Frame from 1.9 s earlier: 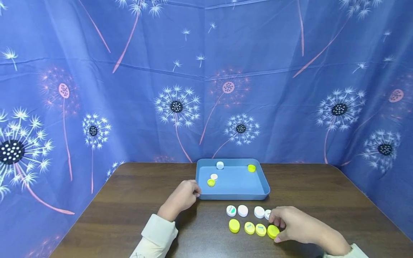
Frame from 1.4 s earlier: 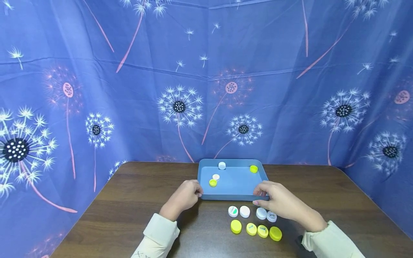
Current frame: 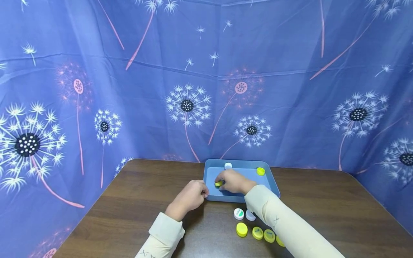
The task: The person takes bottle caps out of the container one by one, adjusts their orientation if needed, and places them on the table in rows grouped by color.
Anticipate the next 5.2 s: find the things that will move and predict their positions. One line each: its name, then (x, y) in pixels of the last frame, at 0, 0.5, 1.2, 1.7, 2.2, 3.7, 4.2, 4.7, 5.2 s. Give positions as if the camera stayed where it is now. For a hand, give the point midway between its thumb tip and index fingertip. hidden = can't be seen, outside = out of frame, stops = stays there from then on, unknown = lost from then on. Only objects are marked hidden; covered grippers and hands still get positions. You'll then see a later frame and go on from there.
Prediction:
yellow bottle cap with print: (218, 184) (214, 188) (214, 190) (217, 188) (221, 183) (231, 230) stops
right hand: (222, 188) (218, 193) (218, 193) (220, 191) (222, 187) (237, 237) (237, 237) (235, 236) (233, 202)

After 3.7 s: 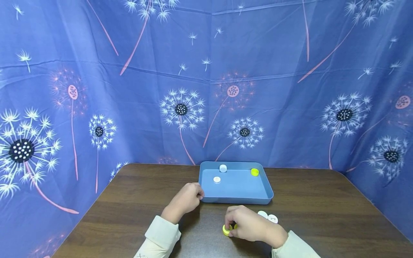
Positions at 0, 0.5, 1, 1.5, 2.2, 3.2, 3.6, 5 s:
right hand: (232, 236) (231, 236) (230, 236) (228, 202) (251, 172) (258, 177) (257, 178) (252, 177)

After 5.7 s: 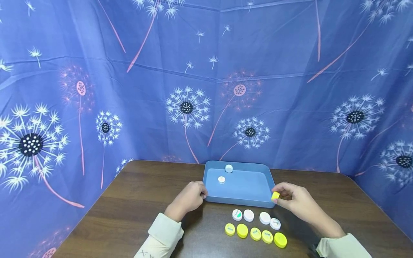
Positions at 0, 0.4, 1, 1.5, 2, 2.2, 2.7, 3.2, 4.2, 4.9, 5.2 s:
yellow bottle cap: (276, 196) (287, 219) (295, 240) (294, 242) stops
white bottle cap: (229, 168) (229, 168) (229, 168) (229, 168) (229, 168) (229, 168) (229, 168) (229, 168) (228, 170) (230, 173) (231, 179)
right hand: (277, 198) (291, 223) (303, 246) (303, 249) (301, 243) (288, 232) (252, 196) (234, 172) (231, 171) (231, 179) (235, 182)

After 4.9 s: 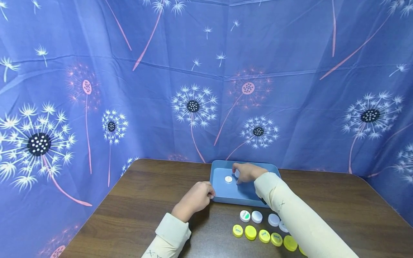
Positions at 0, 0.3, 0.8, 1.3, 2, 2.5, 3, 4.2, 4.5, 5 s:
white bottle cap: (237, 173) (238, 179) (242, 178) (251, 176) (284, 203) (297, 220) (299, 228) stops
right hand: (239, 179) (242, 183) (246, 180) (254, 178) (287, 208) (302, 226) (305, 234) (304, 231) (296, 212) (266, 183)

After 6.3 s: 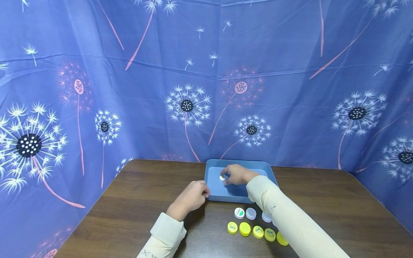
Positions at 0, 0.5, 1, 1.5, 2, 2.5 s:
white bottle cap with print: (223, 177) (224, 180) (225, 178) (228, 180) (227, 198) (225, 214)
right hand: (226, 181) (228, 185) (228, 182) (230, 183) (230, 202) (228, 220)

